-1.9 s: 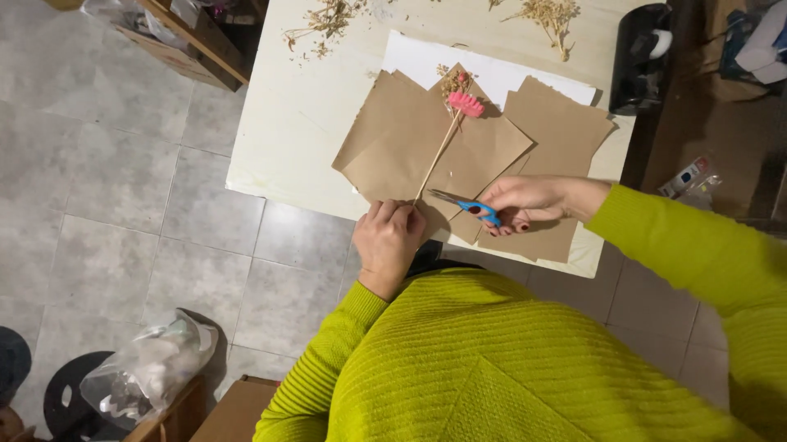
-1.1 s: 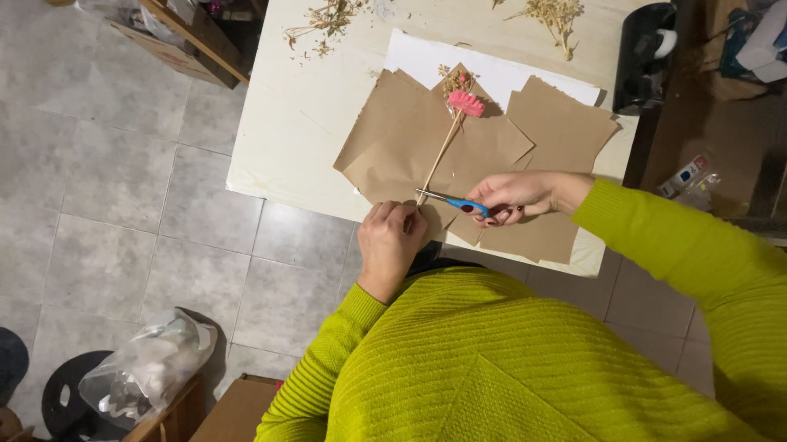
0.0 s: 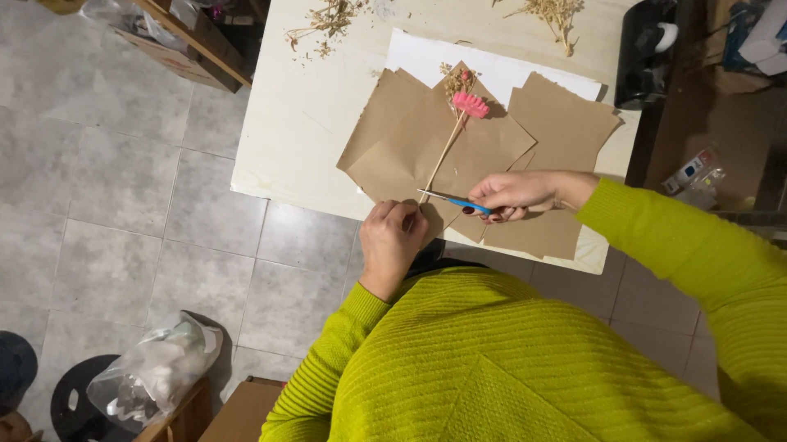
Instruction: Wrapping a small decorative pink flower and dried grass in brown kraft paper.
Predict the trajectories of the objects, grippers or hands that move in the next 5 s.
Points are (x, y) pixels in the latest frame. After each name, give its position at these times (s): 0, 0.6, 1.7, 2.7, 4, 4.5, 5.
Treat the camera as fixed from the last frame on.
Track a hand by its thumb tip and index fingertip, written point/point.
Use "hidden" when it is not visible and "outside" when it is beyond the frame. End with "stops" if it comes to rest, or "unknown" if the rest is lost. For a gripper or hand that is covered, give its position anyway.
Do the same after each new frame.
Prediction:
blue-handled scissors: (459, 203) (485, 220) hidden hidden hidden hidden (505, 143)
black wick trimmer: hidden hidden hidden outside outside outside (136, 365)
pink flower on a stick: (470, 106) (472, 106) (509, 45) stops
left hand: (418, 214)/(414, 212) (418, 213)/(412, 210) (134, 281)/(126, 287) outside outside outside (101, 225)/(95, 218)
right hand: (476, 211)/(478, 219) (498, 228)/(511, 234) (375, 173)/(366, 153) outside (5, 128)/(20, 134) outside (168, 381)/(176, 381)

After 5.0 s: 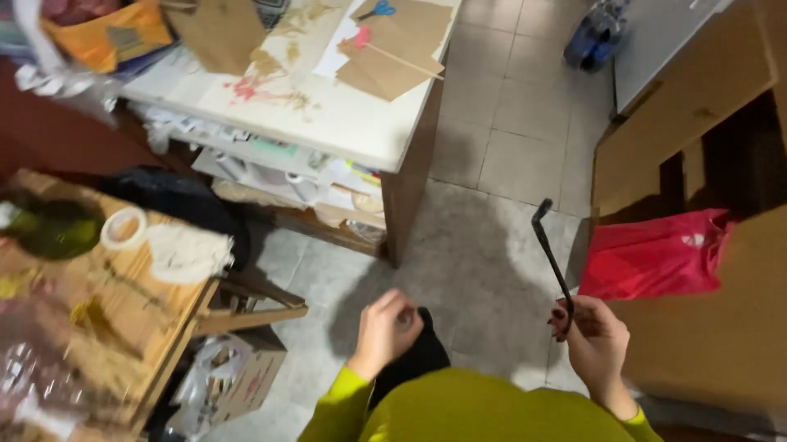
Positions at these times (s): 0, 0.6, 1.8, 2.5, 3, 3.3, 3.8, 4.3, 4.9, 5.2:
black wick trimmer: (553, 264) (552, 109) (454, 128) (454, 134) (463, 125) (455, 53) (485, 67) (486, 83) stops
pink flower on a stick: (362, 38) (362, 38) (406, 127) (408, 126) (410, 124) (408, 127) (410, 141) stops
brown kraft paper sheet: (389, 61) (389, 61) (389, 61) (389, 61) (389, 61) (389, 61) (389, 61) (389, 61) (389, 61) (444, 154)
left hand: (415, 315)/(410, 312) (499, 173)/(498, 168) (482, 157)/(472, 158) (483, 153)/(476, 155) (486, 150)/(480, 149) (487, 141)/(485, 138) (504, 74)/(493, 67) (439, 11)/(426, 6) (454, 144)/(448, 133) (468, 146)/(449, 134)
right hand: (565, 314)/(566, 306) (588, 124)/(584, 122) (458, 90)/(467, 97) (460, 97)/(467, 99) (479, 83)/(478, 92) (498, 38)/(491, 38) (518, 59)/(506, 48) (537, 35)/(526, 31) (468, 116)/(462, 121) (441, 133)/(439, 137)

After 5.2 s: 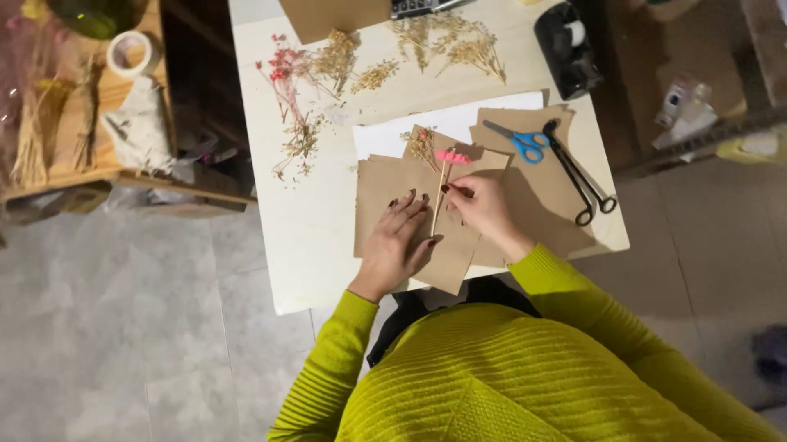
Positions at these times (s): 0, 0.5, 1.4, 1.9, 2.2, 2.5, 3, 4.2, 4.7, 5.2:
pink flower on a stick: (453, 157) (437, 158) (438, 159) (437, 160) (433, 153) stops
strip of clear tape: hidden hidden hidden hidden hidden hidden hidden (688, 113) (609, 214) (470, 267)
left hand: (430, 241)/(425, 211) (426, 242)/(425, 215) (433, 242)/(429, 212) (434, 243)/(430, 212) (433, 245)/(434, 214) (507, 212)/(511, 199) (594, 97)/(590, 84) (578, 96)/(599, 76) (590, 224)/(592, 220) (467, 280)/(452, 259)
right hand: (448, 191)/(445, 192) (437, 188)/(441, 189) (434, 188)/(440, 187) (433, 189)/(440, 188) (469, 195)/(474, 190) (632, 87)/(630, 76) (577, 62)/(581, 67) (696, 105)/(694, 100) (621, 212)/(630, 201) (487, 273)/(490, 264)

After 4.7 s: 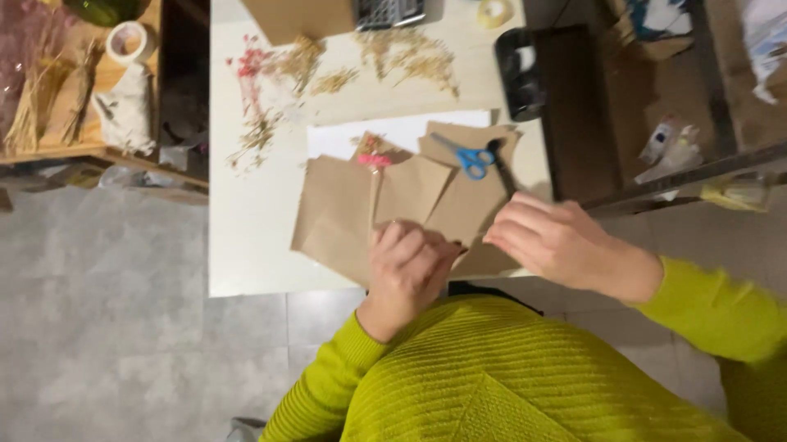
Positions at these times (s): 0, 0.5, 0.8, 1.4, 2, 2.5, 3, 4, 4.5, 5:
brown kraft paper sheet: (384, 206) (384, 206) (384, 206) (384, 206) (384, 206) (384, 206) (384, 206) (384, 206) (384, 206) (371, 230)
strip of clear tape: (475, 243) (344, 282) (337, 273) (339, 234) (366, 196) (365, 201) (366, 202) (360, 207) (355, 206) hidden
left hand: (458, 252)/(451, 247) (340, 294)/(320, 273) (318, 285)/(304, 285) (307, 248)/(297, 248) (346, 199)/(334, 201) (349, 202)/(335, 205) (350, 205)/(335, 207) (349, 233)/(352, 212) (341, 232)/(334, 208) (304, 224)/(302, 211)
right hand: (489, 242)/(497, 233) (361, 290)/(363, 281) (387, 269)/(395, 222) (367, 225)/(371, 220) (381, 201)/(388, 199) (376, 202)/(383, 203) (378, 203)/(384, 204) (376, 232)/(367, 211) (369, 232)/(382, 208) (417, 208)/(428, 209)

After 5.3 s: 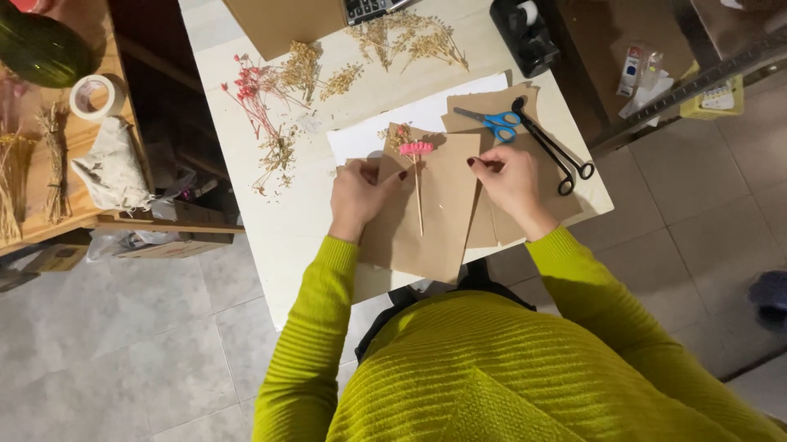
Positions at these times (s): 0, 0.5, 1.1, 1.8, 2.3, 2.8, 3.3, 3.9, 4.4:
pink flower on a stick: (416, 149) (408, 129) (370, 98) (364, 100) (371, 99) (377, 163) (384, 167) (416, 137) (420, 136)
brown kraft paper sheet: (421, 204) (423, 189) (400, 171) (396, 167) (392, 168) (379, 200) (378, 207) (409, 190) (411, 189)
dried grass sprig with red bud: (398, 135) (379, 117) (335, 82) (328, 85) (338, 86) (344, 153) (353, 143) (384, 116) (388, 110)
left hand: (397, 177)/(372, 171) (391, 166)/(391, 150) (311, 140)/(367, 109) (318, 135)/(359, 100) (330, 130)/(376, 101) (416, 219)/(368, 128) (422, 195)/(409, 143) (412, 189)/(385, 118) (408, 176)/(374, 114)
right hand: (472, 162)/(480, 163) (466, 138)/(472, 138) (417, 128)/(428, 110) (431, 135)/(456, 84) (439, 152)/(431, 103) (435, 201)/(422, 176) (437, 226)/(461, 152) (439, 186)/(445, 132) (440, 184)/(448, 132)

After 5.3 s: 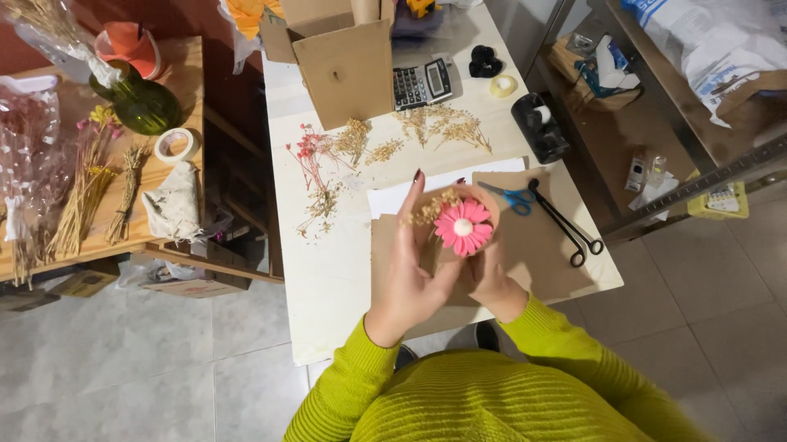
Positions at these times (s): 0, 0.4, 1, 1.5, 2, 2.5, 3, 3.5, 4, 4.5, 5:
pink flower on a stick: (462, 227) (470, 242) (458, 179) (418, 182) (428, 183) (431, 188) (430, 195) (428, 200) (423, 201) (416, 206) (396, 197)
brown kraft paper sheet: (457, 258) (462, 268) (451, 237) (425, 245) (432, 240) (431, 242) (431, 242) (428, 242) (430, 243) (428, 248) (425, 239)
dried grass sprig with red bud: (432, 209) (440, 227) (430, 156) (394, 167) (402, 167) (406, 169) (408, 171) (408, 174) (411, 173) (405, 180) (384, 175)
left hand: (459, 255)/(416, 179) (477, 267)/(428, 187) (388, 206)/(429, 180) (359, 203)/(412, 196) (392, 232)/(400, 230) (395, 234)/(403, 232) (389, 232)/(398, 232) (383, 231)/(394, 227) (360, 208)/(409, 200) (374, 205)/(404, 192) (354, 202)/(393, 193)
right hand: (437, 249)/(462, 194) (444, 257)/(457, 209) (452, 247)/(456, 206) (465, 232)/(467, 197) (432, 211)/(430, 206) (430, 211)/(429, 208) (429, 215)/(427, 210) (428, 218)/(429, 214) (427, 221)/(428, 214) (425, 226)/(426, 222) (415, 281)/(407, 254)

